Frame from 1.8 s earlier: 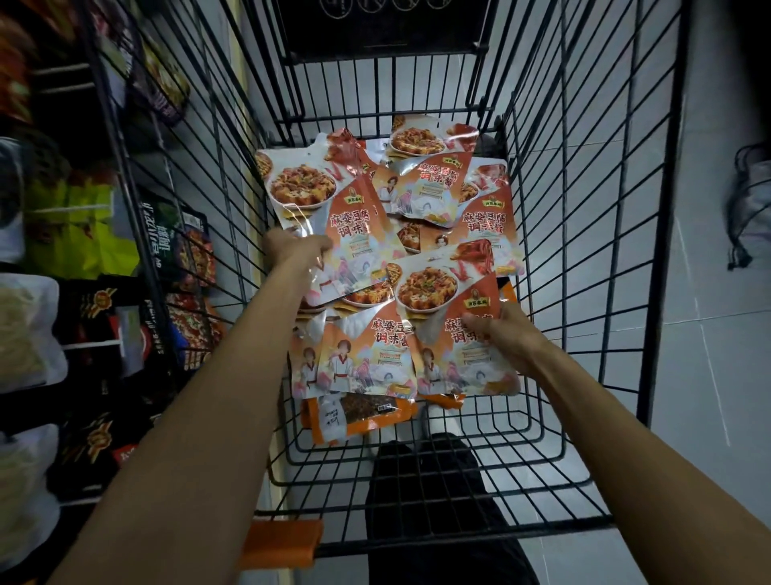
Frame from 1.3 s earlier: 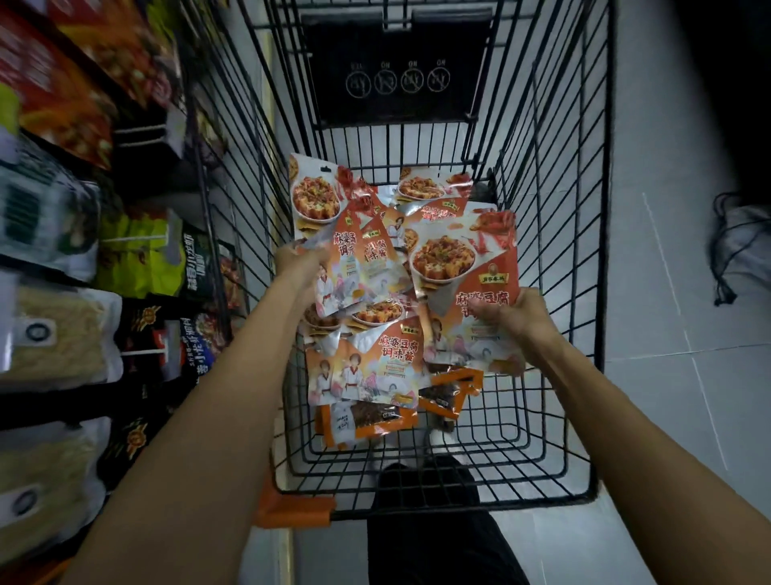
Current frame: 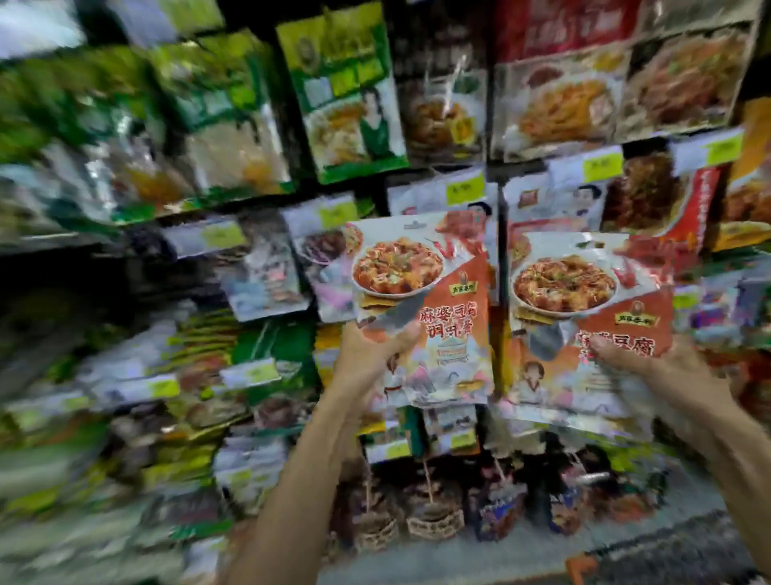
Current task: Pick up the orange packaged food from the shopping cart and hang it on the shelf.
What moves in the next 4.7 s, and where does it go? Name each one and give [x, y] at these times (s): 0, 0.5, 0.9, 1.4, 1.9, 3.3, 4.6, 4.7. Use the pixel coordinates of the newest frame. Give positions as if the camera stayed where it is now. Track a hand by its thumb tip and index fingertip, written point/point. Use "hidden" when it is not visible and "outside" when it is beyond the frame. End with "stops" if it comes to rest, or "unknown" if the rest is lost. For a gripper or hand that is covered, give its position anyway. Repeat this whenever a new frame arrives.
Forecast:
orange mapo tofu sauce packet: [422, 309] [131, 381] outside [17, 364] [88, 320] [144, 292] [41, 298] [41, 298]
orange mapo tofu sauce packet: [584, 332] [317, 342] [171, 368] [150, 359] [175, 340] [203, 340] [116, 354] [111, 355]
left hand: [427, 325]/[410, 341] [154, 388]/[151, 409] [46, 393]/[36, 406] [62, 370]/[53, 389] [118, 326]/[126, 332] [171, 296]/[163, 305] [117, 358]/[139, 359] [120, 358]/[126, 363]
right hand: [593, 346]/[596, 340] [329, 352]/[331, 346] [189, 375]/[203, 367] [163, 363]/[180, 363] [179, 346]/[198, 339] [206, 348]/[224, 342] [118, 356]/[146, 349] [125, 356]/[140, 351]

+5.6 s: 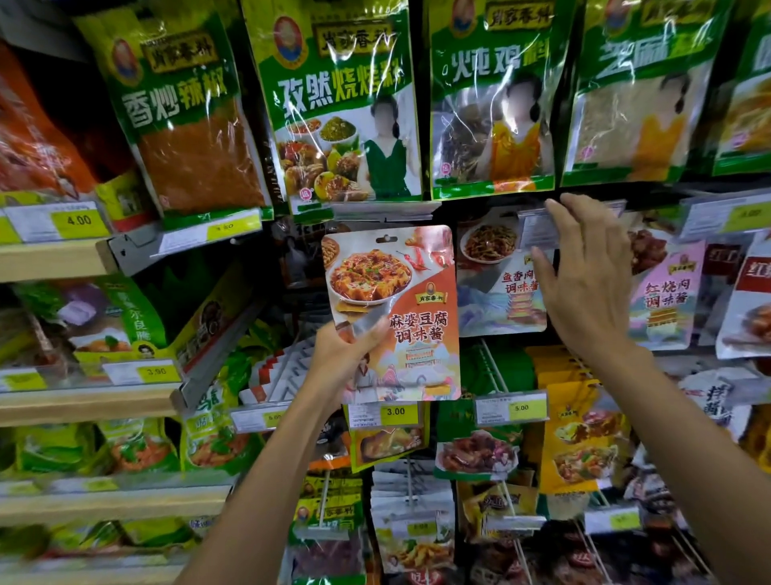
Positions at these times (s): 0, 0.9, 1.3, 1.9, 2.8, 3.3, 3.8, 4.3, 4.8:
orange mapo tofu sauce packet: [393, 314] [390, 287] [394, 283] [401, 285] stops
left hand: [392, 322]/[383, 328] [389, 295]/[380, 308] [373, 311]/[374, 327] [570, 548]/[593, 568] outside outside outside outside outside
right hand: [540, 240]/[562, 200] [538, 233]/[561, 200] [550, 244]/[571, 207] outside outside outside outside outside outside

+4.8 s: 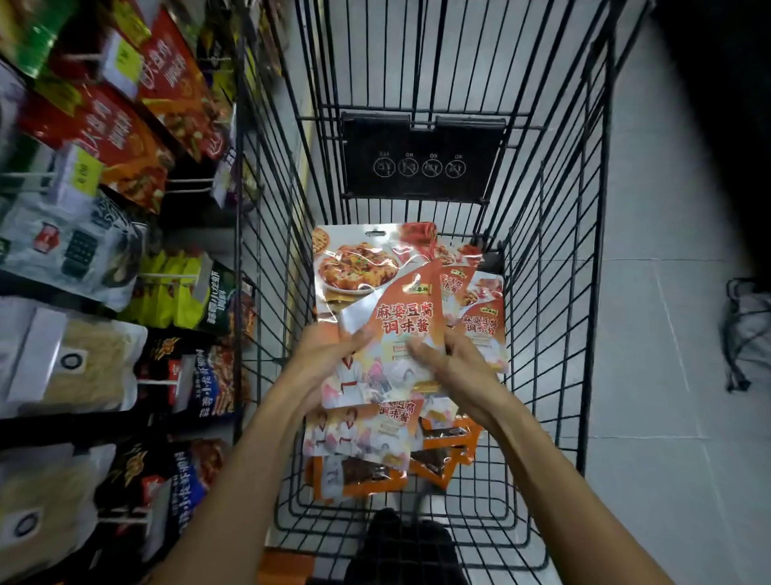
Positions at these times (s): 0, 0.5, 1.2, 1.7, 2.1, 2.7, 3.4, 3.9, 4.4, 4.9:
orange mapo tofu sauce packet: [378, 314] [346, 301] [343, 303] [342, 298] [337, 293] [136, 308] hidden hidden hidden hidden
orange mapo tofu sauce packet: [457, 271] [440, 276] [432, 276] [430, 285] [451, 287] [456, 293] hidden hidden hidden hidden
left hand: [380, 331]/[378, 331] [351, 305]/[332, 322] [349, 305]/[336, 317] [351, 301]/[339, 314] [347, 304]/[338, 316] [123, 355]/[135, 366] unknown
right hand: [407, 338]/[402, 334] [427, 282]/[449, 302] [429, 281]/[447, 288] [432, 290]/[437, 285] [440, 291]/[447, 294] [470, 343]/[462, 310] unknown

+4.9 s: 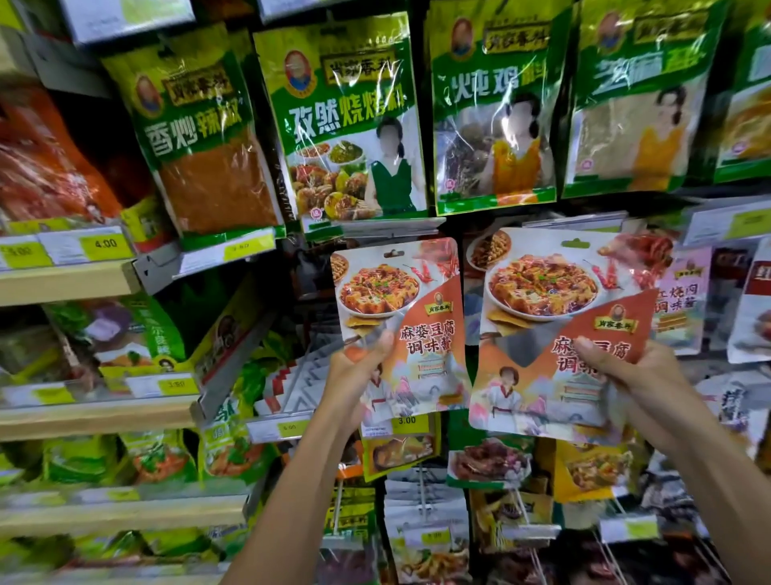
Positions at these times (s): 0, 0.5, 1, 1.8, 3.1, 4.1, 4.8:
orange mapo tofu sauce packet: [401, 328] [398, 317] [391, 308] [401, 292] hidden hidden hidden
orange mapo tofu sauce packet: [566, 334] [536, 344] [536, 342] [536, 345] [420, 341] [400, 316] [401, 302]
left hand: [395, 335]/[392, 362] [395, 315]/[393, 342] [381, 311]/[377, 327] [393, 294]/[394, 311] [418, 351]/[404, 369] [399, 321]/[391, 336] [397, 310]/[392, 321]
right hand: [576, 344]/[584, 358] [551, 348]/[542, 343] [555, 345]/[541, 339] [554, 351]/[544, 342] [567, 231]/[573, 204] [569, 227]/[576, 202] [559, 231]/[576, 200]

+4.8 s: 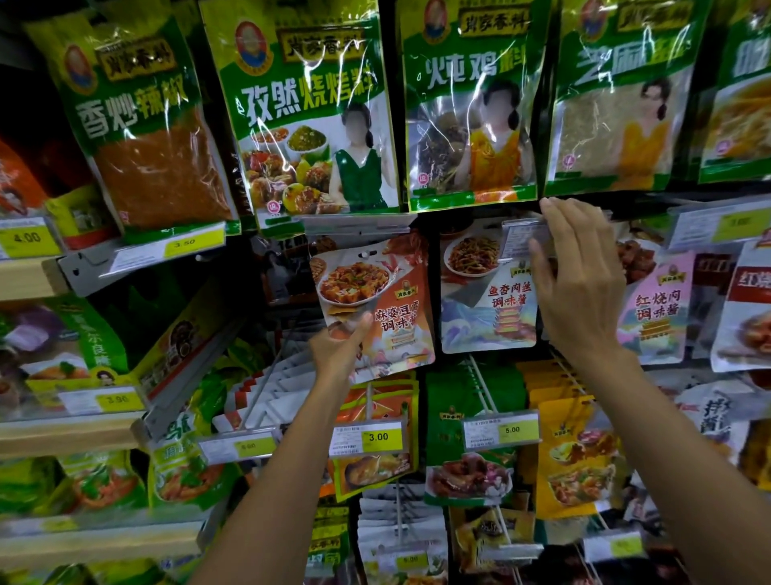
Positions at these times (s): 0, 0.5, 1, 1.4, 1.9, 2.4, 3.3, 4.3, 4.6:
left hand: [370, 317]/[365, 328] [363, 306]/[349, 327] [458, 451]/[468, 452] outside outside outside outside outside outside
right hand: [540, 231]/[558, 198] [538, 234]/[558, 197] [640, 480]/[626, 465] outside unknown

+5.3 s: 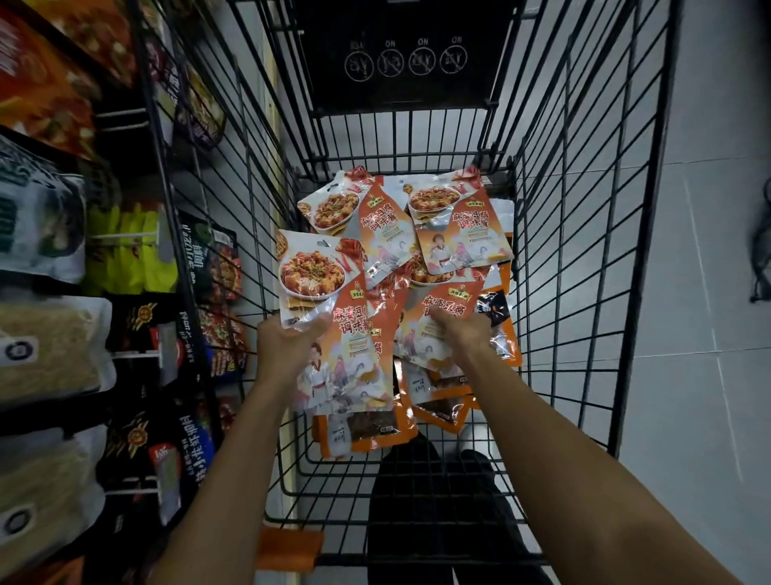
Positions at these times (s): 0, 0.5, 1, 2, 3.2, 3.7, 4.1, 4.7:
orange mapo tofu sauce packet: [331, 320] [323, 326] [147, 460] hidden hidden hidden hidden hidden
orange mapo tofu sauce packet: [436, 316] [465, 330] [514, 263] hidden hidden hidden hidden hidden
left hand: [327, 313]/[318, 325] [318, 317]/[303, 326] [141, 565]/[164, 475] unknown
right hand: [427, 309]/[439, 317] [472, 337]/[475, 332] [514, 316]/[521, 290] unknown

